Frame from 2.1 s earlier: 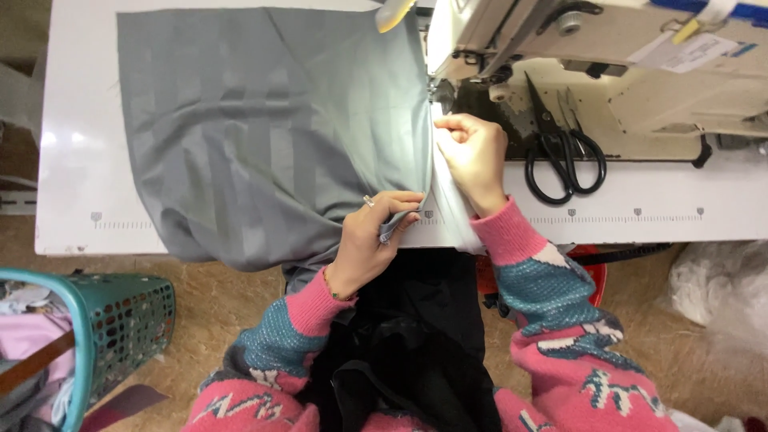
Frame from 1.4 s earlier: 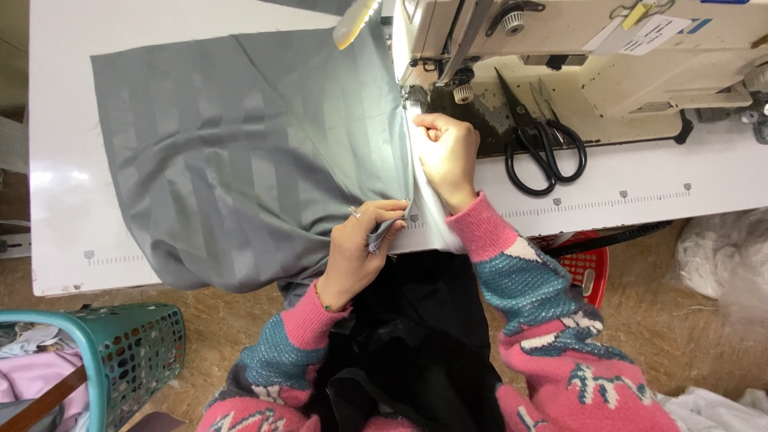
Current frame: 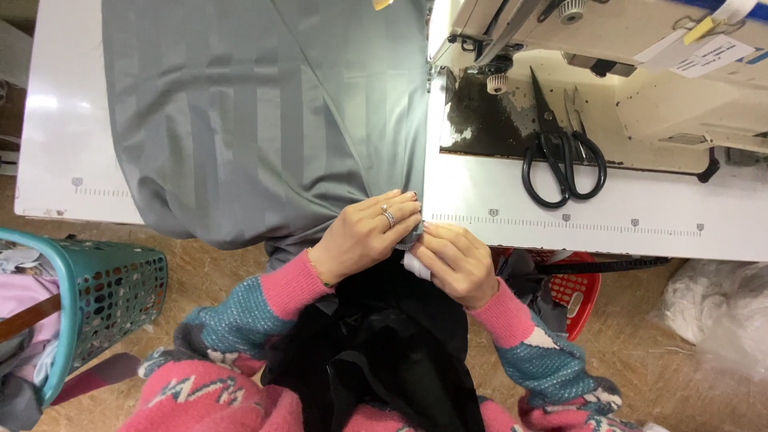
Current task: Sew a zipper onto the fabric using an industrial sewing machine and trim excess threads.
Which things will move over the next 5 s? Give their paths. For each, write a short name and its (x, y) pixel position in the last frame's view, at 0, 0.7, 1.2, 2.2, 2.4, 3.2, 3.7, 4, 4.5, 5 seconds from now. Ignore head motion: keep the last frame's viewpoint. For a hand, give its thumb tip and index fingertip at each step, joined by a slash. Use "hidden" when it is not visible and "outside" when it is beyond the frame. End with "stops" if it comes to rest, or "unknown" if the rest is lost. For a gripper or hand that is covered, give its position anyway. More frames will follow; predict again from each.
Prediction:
gray striped fabric panel: (270, 114) (275, 109) (258, 86) (264, 118) (260, 123) (263, 126) (276, 129) (283, 126) (280, 123) (273, 90)
white zipper tape: (432, 168) (435, 170) (429, 190) (439, 184) (440, 180) (430, 153) (443, 178) (438, 176) (437, 169) (440, 163)
left hand: (406, 217)/(418, 216) (423, 168)/(423, 166) (382, 179)/(347, 110) (374, 222)/(389, 200) (327, 213)/(344, 196) (364, 241)/(374, 240) (386, 241)/(422, 232) (407, 251)/(423, 246) (422, 225)/(421, 217) (428, 183)/(413, 179)
right hand: (428, 252)/(408, 246) (428, 196)/(419, 198) (430, 177)/(421, 167) (457, 170)/(441, 187) (472, 170)/(447, 190) (364, 222)/(367, 221) (448, 244)/(446, 237) (426, 253)/(423, 249) (429, 235)/(426, 231) (443, 112)/(451, 100)

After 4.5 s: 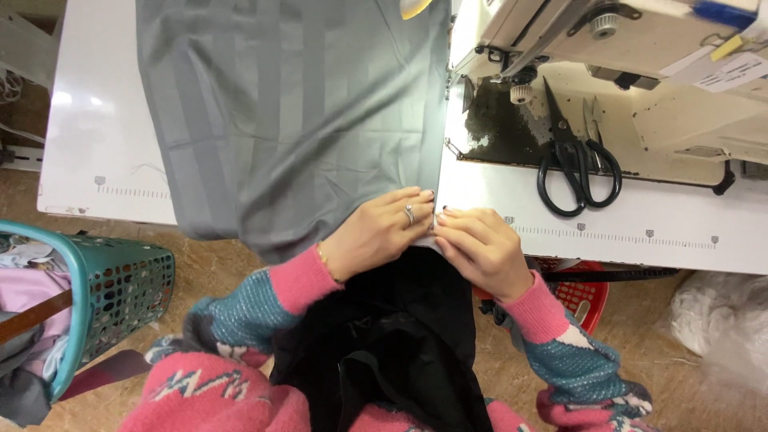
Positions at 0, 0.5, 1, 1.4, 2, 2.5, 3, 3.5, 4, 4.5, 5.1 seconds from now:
gray striped fabric panel: (294, 120) (288, 88) (283, 84) (293, 107) (266, 114) (259, 119) (271, 131) (273, 130) (279, 122) (290, 94) (272, 51)
white zipper tape: (448, 168) (449, 163) (451, 164) (439, 179) (425, 188) (431, 163) (433, 173) (435, 169) (436, 168) (440, 150) (435, 176)
left hand: (431, 223)/(430, 216) (437, 183)/(422, 178) (437, 180)/(424, 161) (321, 162)/(300, 103) (344, 218)/(326, 212) (302, 202)/(315, 206) (399, 229)/(416, 213) (407, 265)/(426, 253) (419, 250)/(427, 246) (428, 196)/(431, 190) (384, 101)/(396, 102)
right hand: (438, 234)/(435, 230) (453, 113)/(461, 102) (453, 86)/(457, 87) (431, 260)/(434, 234) (377, 303)/(375, 283) (404, 202)/(403, 188) (404, 259)/(392, 256) (421, 257)/(420, 250) (427, 256)/(424, 252) (430, 210)/(426, 204) (442, 148)/(440, 143)

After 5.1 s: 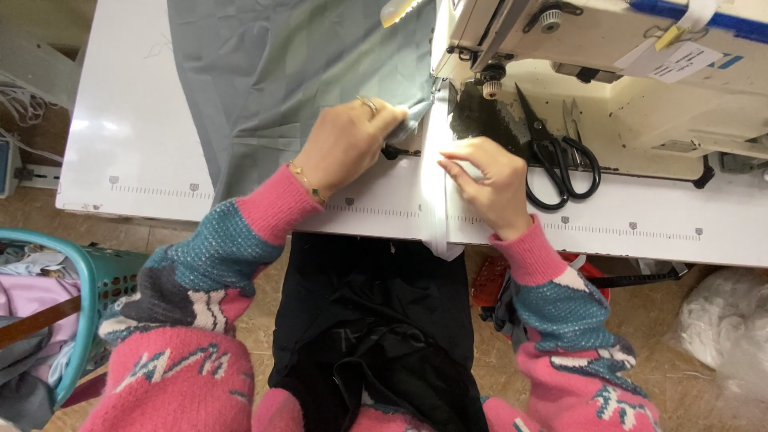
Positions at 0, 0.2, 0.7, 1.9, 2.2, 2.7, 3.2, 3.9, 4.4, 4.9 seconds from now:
gray striped fabric panel: (288, 78) (280, 72) (278, 74) (302, 121) (302, 118) (308, 118) (306, 117) (286, 106) (297, 105) (296, 103)
large black scissors: (554, 156) (554, 156) (554, 156) (554, 156) (539, 155) (542, 153) (546, 155) (535, 150) (531, 142) (520, 148)
left hand: (387, 120)/(398, 120) (372, 110)/(389, 104) (395, 111)/(398, 107) (424, 204)/(417, 205) (422, 198)/(413, 204) (427, 194)/(420, 198) (425, 193)/(420, 193) (412, 111)/(397, 76) (452, 152)/(405, 75) (446, 165)/(407, 74)
right hand: (440, 159)/(438, 155) (427, 137)/(432, 129) (399, 128)/(407, 110) (428, 242)/(426, 225) (544, 184)/(547, 169) (548, 179)/(557, 135) (522, 135)/(512, 173) (515, 140)/(517, 177) (511, 135)/(511, 170) (496, 148)/(493, 175)

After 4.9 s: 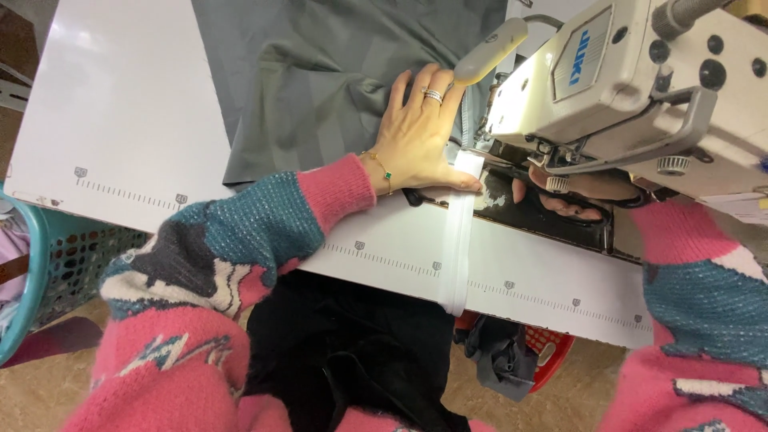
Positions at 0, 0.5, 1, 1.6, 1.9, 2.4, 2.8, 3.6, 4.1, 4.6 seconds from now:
gray striped fabric panel: (330, 84) (326, 88) (331, 79) (370, 51) (414, 48) (397, 52) (361, 61) (335, 49) (326, 21) outside
white zipper tape: (460, 216) (450, 229) (455, 223) (463, 157) (480, 160) hidden hidden (461, 211) (469, 172) (476, 131)
large black scissors: (558, 186) (550, 200) (544, 203) (655, 357) outside (754, 283) stops
white zipper offcut: hidden hidden hidden (459, 246) (459, 246) (461, 248) (552, 300) (520, 297) stops
left hand: (481, 191)/(465, 81) (466, 203)/(463, 86) (469, 202)/(469, 90) (468, 210)/(479, 102) (488, 205)/(496, 124) (482, 192)/(502, 142) (475, 167)/(484, 160) (448, 210)/(456, 208) (450, 185)/(456, 174) (456, 141)/(454, 133)
right hand: (531, 176)/(519, 204) (504, 205)/(562, 217) (510, 186)/(529, 218) (636, 335)/(628, 345) (762, 304)/outside (473, 286)/(488, 266) (564, 340)/(573, 334) (470, 212)/(459, 197) (476, 181)/(467, 171) (484, 141)/(480, 127)

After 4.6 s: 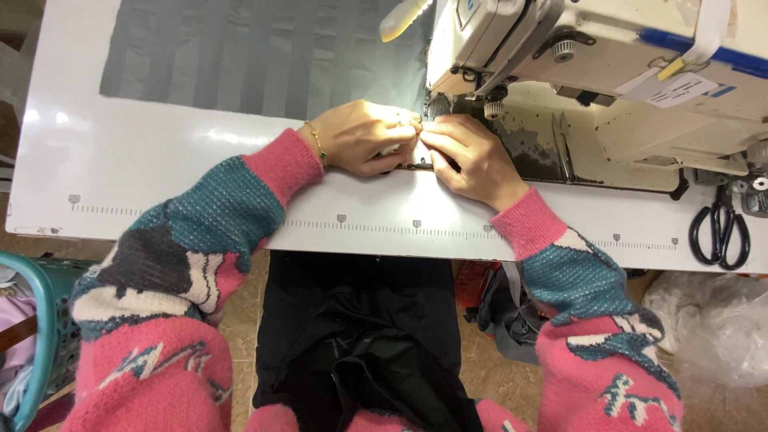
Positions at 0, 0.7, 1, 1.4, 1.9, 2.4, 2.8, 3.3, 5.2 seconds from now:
gray striped fabric panel: (264, 54) (265, 36) (266, 40) (236, 191) (252, 276) (293, 324) (295, 329) (255, 299) (311, 313)
gray striped fabric panel: hidden hidden hidden hidden (288, 42) (283, 110) (300, 134) (304, 142) (589, 322)
white zipper tape: (421, 144) (400, 169) (392, 179) (381, 192) (302, 298) (331, 355) (329, 347) (340, 349) (706, 419)
small metal thread snips: (562, 149) (562, 135) (554, 136) (413, 150) (401, 189) (387, 231) (368, 245) (575, 197) (604, 187)
left hand: (405, 156)/(402, 150) (396, 56)/(386, 19) (392, 75)/(362, 17) (306, 350)/(297, 343) (313, 157)/(294, 148) (323, 252)/(320, 181) (350, 288)/(349, 213) (365, 305)/(364, 238) (628, 407)/(648, 404)
right hand: (430, 151)/(423, 139) (553, 147)/(559, 130) (562, 155)/(558, 133) (373, 185)/(408, 126) (328, 392)/(307, 376) (360, 245)/(362, 221) (354, 245)/(358, 251) (497, 175)/(503, 159) (681, 269)/(706, 243)

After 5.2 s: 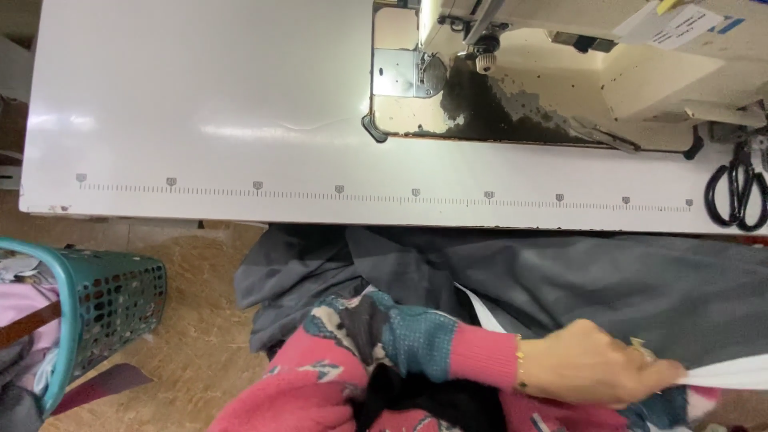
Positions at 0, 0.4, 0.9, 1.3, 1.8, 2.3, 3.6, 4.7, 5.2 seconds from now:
gray striped fabric panel: (600, 288) (476, 226) (474, 222) (478, 215) (497, 172) (507, 168) (583, 172) stops
white zipper tape: (720, 374) (390, 257) (390, 260) (398, 251) (403, 233) (404, 232) (448, 225) stops
gray fabric scrap with stitched edge: hidden hidden hidden hidden hidden hidden (548, 300) (631, 353) (441, 229)
left hand: (638, 365)/(660, 361) (389, 282)/(368, 303) (409, 209)/(394, 150) (421, 195)/(399, 107) (414, 210)/(413, 142) (415, 211)/(414, 147) (456, 242)/(471, 241) (570, 338)/(537, 297) (334, 188)/(328, 185)
right hand: (697, 231)/(724, 202) (414, 188)/(417, 141) (419, 194)/(426, 138) (438, 173)/(422, 96) (466, 229)/(479, 165) (471, 231)/(483, 171) (515, 274)/(533, 290) (721, 351)/(705, 339) (546, 257)/(580, 255)

